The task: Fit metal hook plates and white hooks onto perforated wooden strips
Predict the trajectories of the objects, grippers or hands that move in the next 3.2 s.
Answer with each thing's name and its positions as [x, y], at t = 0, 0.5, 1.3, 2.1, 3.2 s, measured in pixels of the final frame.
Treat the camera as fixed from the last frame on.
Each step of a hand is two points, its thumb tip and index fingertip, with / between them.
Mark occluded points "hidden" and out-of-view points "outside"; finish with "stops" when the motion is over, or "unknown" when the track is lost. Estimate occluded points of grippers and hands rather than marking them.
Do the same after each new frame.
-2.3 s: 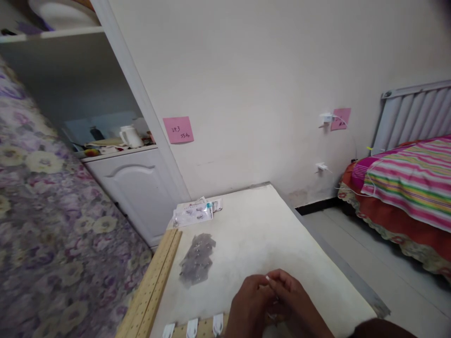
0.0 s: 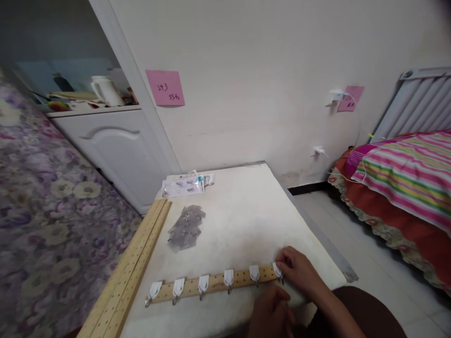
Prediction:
left hand: [290, 302]/[289, 299] [281, 309]/[290, 287] [286, 325]/[283, 283] [293, 320]/[283, 282] [290, 321]/[284, 285]

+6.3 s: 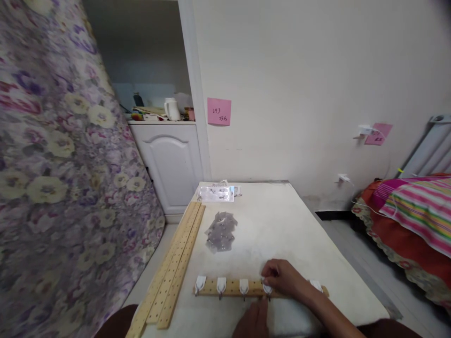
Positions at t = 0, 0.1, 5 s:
right hand: [269, 282]/[265, 280] [268, 282]/[265, 280] [282, 262]/[280, 266]

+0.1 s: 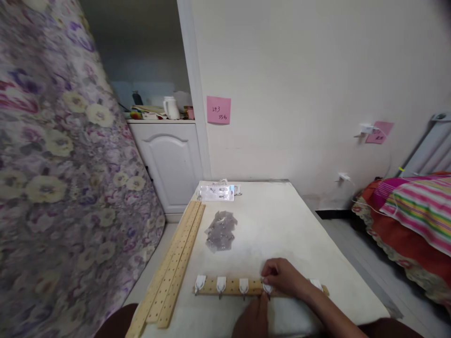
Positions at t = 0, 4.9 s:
right hand: [268, 282]/[265, 280] [282, 262]/[280, 265]

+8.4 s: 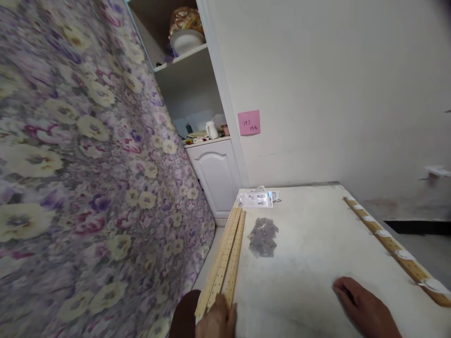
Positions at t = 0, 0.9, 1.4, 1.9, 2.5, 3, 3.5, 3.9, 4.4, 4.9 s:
perforated wooden strip: [235, 258] [238, 253] [273, 265] [314, 279] [307, 282] [304, 278] [302, 281] [307, 286] [304, 288] [302, 288]
left hand: [230, 307]/[225, 304] [236, 282]/[233, 281] unknown
right hand: [336, 288]/[338, 295] [335, 288]/[336, 293] [360, 273]/[358, 264] unknown

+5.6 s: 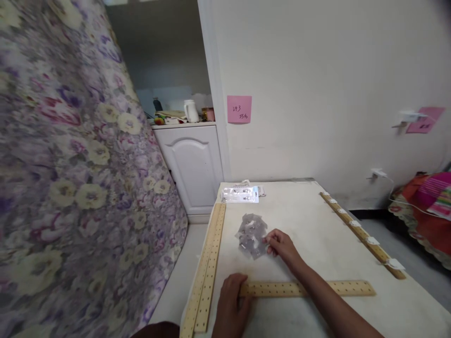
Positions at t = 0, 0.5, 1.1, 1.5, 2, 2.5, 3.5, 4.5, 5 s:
clear plate with metal hook: [259, 245] [264, 254] [267, 245] [272, 259] [266, 274] [257, 284] [239, 291] stops
clear plate with metal hook: [263, 243] [268, 255] [287, 248] [281, 254] [272, 260] stops
left hand: [249, 294]/[248, 280] [256, 253]/[255, 247] [266, 246]/[263, 243] [267, 256]/[265, 255] [261, 270]/[258, 277] [251, 286]/[247, 293] [237, 311]/[235, 299] [234, 303]/[238, 297] [235, 304]/[239, 297]
right hand: [267, 238]/[268, 242] [275, 254]/[274, 258] [292, 248]/[293, 254] [286, 256]/[287, 261] [276, 273]/[271, 272] [264, 279]/[263, 278] [245, 278]/[240, 282] [244, 277]/[239, 279] [244, 280]/[238, 279]

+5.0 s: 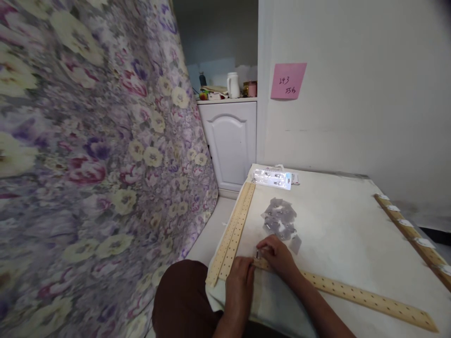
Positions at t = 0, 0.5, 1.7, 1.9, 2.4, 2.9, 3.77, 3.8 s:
right hand: [264, 251]/[258, 248] [264, 253]/[259, 248] [260, 259]/[259, 258] [261, 258]/[260, 258] [260, 259]/[259, 257] [295, 282]/[290, 267] [310, 262]/[307, 252] [308, 258]/[306, 247]

